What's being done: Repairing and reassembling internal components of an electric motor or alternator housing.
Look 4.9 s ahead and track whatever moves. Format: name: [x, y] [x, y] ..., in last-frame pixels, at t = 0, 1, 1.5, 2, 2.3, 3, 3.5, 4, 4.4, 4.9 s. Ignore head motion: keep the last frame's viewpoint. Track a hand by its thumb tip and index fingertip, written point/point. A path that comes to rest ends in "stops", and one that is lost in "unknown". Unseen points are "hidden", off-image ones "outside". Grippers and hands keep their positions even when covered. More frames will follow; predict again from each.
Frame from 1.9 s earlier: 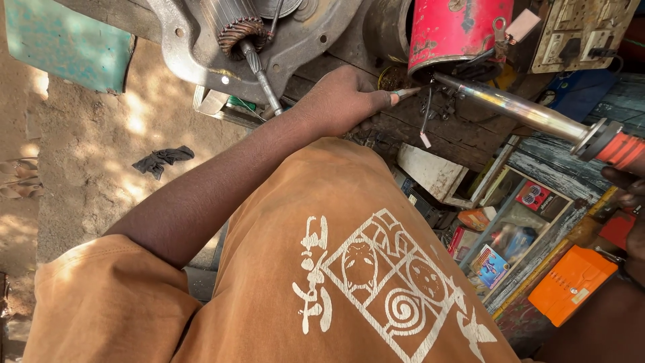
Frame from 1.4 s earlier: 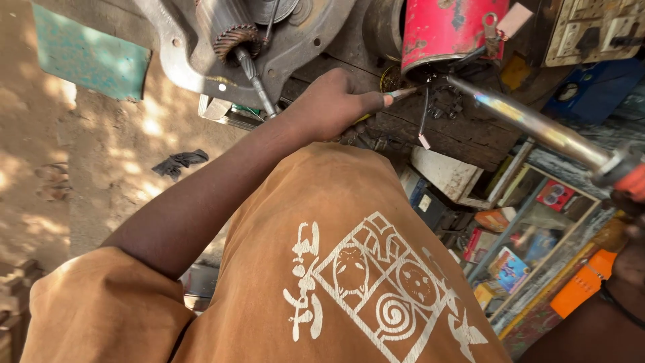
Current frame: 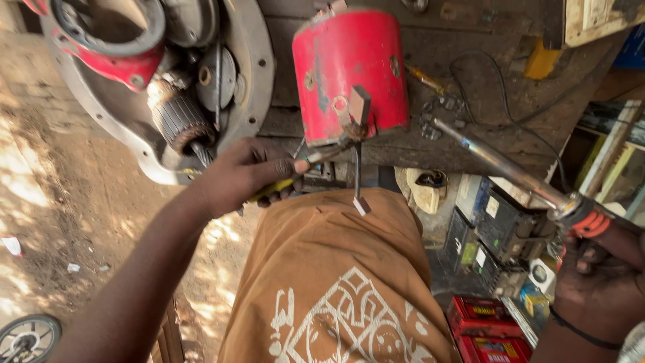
soldering iron with red handle: [559, 204] [546, 207] [529, 201] [530, 203] [565, 165] outside hidden hidden hidden outside
green and yellow needle-nose pliers: [300, 167] [286, 167] [282, 163] [284, 169] [287, 163] [292, 202] [282, 199] [320, 262] [403, 309] [392, 185]
red cylindrical motor housing: [351, 77] [351, 77] [351, 77] [351, 77] [351, 77] [351, 77] [351, 77] [351, 77] [351, 77] [317, 91]
left hand: [303, 167]/[289, 191] [290, 164]/[281, 193] [285, 164]/[275, 191] [286, 165]/[277, 195] [286, 167]/[271, 194] [295, 203]/[276, 227] [287, 222]/[287, 197] [334, 272]/[326, 228] [374, 326]/[354, 274] [281, 197]/[237, 156]
right hand: [626, 234]/[601, 237] [626, 241]/[583, 238] [608, 236]/[579, 244] [603, 237]/[572, 247] outside/[616, 208] outside outside [380, 288]/[382, 273] [416, 305]/[404, 284] [403, 203]/[406, 198]

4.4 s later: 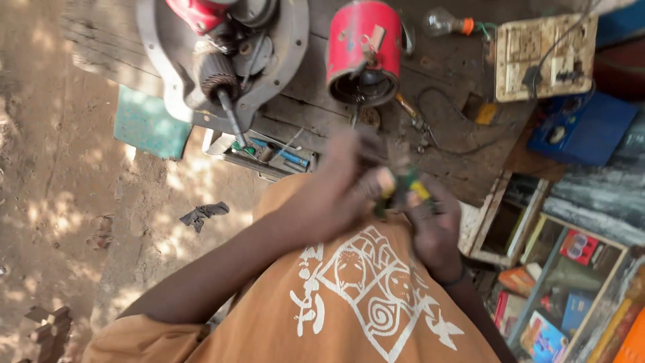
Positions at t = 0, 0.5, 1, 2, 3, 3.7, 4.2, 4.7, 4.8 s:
green and yellow needle-nose pliers: [401, 187] [389, 140] [380, 131] [376, 135] [394, 173] [420, 123] [383, 91] [412, 116] [421, 124]
red cylindrical motor housing: [364, 52] [352, 60] [354, 62] [347, 67] [364, 59] [370, 47] [377, 46] [368, 43] [371, 41]
left hand: [388, 173]/[376, 143] [319, 107]/[307, 56] [312, 103]/[304, 61] [312, 101]/[306, 60] [338, 102]/outside [362, 85]/outside [331, 28]/outside [363, 85]/outside [356, 78]/outside
right hand: [406, 198]/[397, 189] [395, 152]/[395, 156] [383, 138]/[385, 138] [381, 138]/[375, 150] [393, 178]/[397, 171] [423, 135]/[439, 130] [381, 101]/[399, 93] [417, 123]/[429, 126] [428, 131]/[433, 135]

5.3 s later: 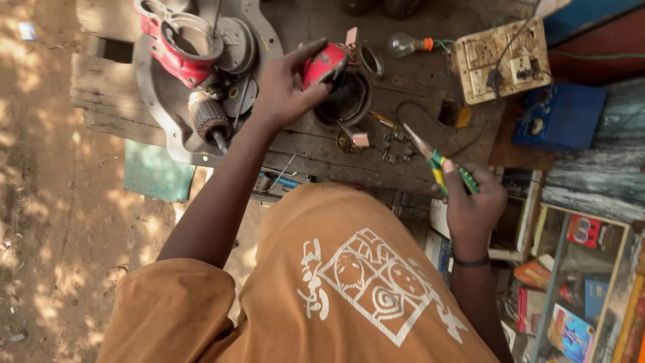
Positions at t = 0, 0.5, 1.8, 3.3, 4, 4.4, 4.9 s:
green and yellow needle-nose pliers: [436, 160] [425, 163] [376, 184] [350, 167] stops
red cylindrical motor housing: [335, 83] [332, 84] [330, 85] [331, 70] [325, 70] stops
left hand: [325, 91]/[319, 40] [320, 95]/[318, 41] [345, 111]/[323, 37] [323, 95]/[310, 48] [324, 95]/[311, 48] [322, 92]/[310, 47] [320, 88]/[309, 45]
right hand: [447, 164]/[446, 168] [435, 168]/[434, 170] [384, 186]/[385, 184] [348, 142]/[351, 136] [350, 123]/[349, 131] [345, 123]/[347, 127] [343, 123]/[345, 131]

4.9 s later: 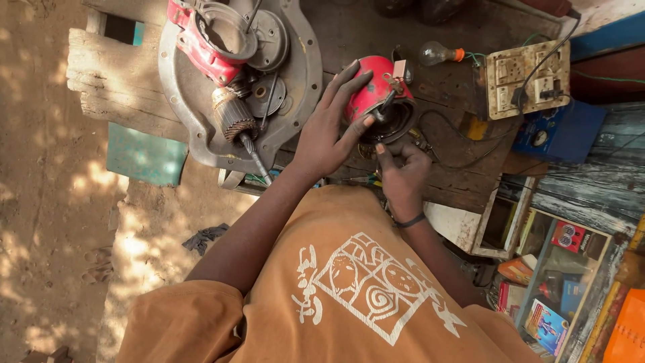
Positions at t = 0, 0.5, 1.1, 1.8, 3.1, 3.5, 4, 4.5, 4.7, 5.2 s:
red cylindrical motor housing: [380, 98] [379, 102] [379, 110] [381, 104] [376, 111] [377, 124] [379, 116] [374, 111] [367, 110] [370, 114]
left hand: [373, 121]/[366, 74] [371, 121]/[365, 74] [379, 133]/[369, 81] [379, 131]/[371, 76] [371, 107]/[378, 71] [371, 106]/[388, 80] [375, 123]/[378, 87] [371, 126]/[371, 107] [364, 122]/[358, 108] [365, 146]/[373, 136]
right hand: [378, 146]/[379, 155] [388, 153]/[395, 145] [374, 153]/[419, 129] [364, 159]/[419, 103] [359, 187]/[369, 181] [401, 94]/[409, 68] [398, 108]/[407, 77] [385, 110]/[403, 76] [395, 100]/[400, 82] [410, 93]/[409, 87]

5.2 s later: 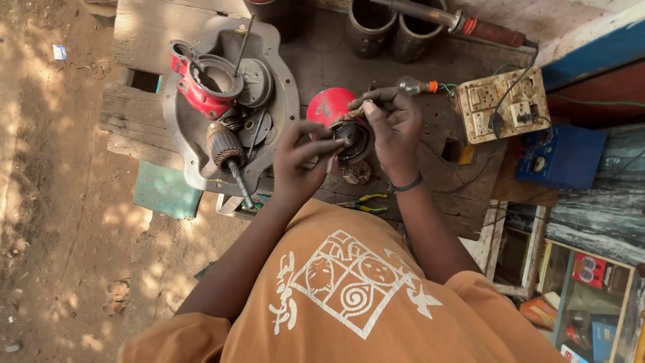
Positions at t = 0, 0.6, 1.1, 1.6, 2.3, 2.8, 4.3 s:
red cylindrical motor housing: [337, 123] [339, 128] [330, 129] [334, 110] [313, 25] [315, 50] [295, 83]
left hand: [335, 151]/[339, 140] [322, 161]/[335, 146] [321, 145]/[312, 112] [298, 88]/[322, 70] [292, 11]/[302, 0] [302, 38]/[305, 35] [247, 235]/[251, 231]
right hand: [369, 103]/[368, 99] [365, 107]/[364, 103] [346, 164]/[361, 111] [311, 140]/[351, 75] [300, 52]/outside [301, 67]/[320, 18] [359, 206]/[361, 213]

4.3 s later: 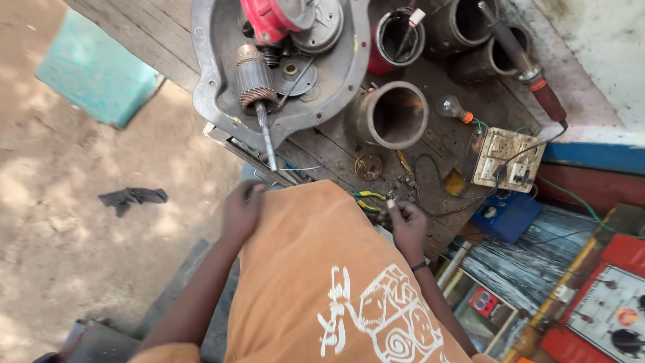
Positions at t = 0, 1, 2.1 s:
left hand: [260, 188]/[262, 185] [244, 182]/[251, 182] [368, 140]/[355, 125]
right hand: [392, 202]/[388, 209] [390, 198]/[400, 189] [407, 203]/[424, 190]

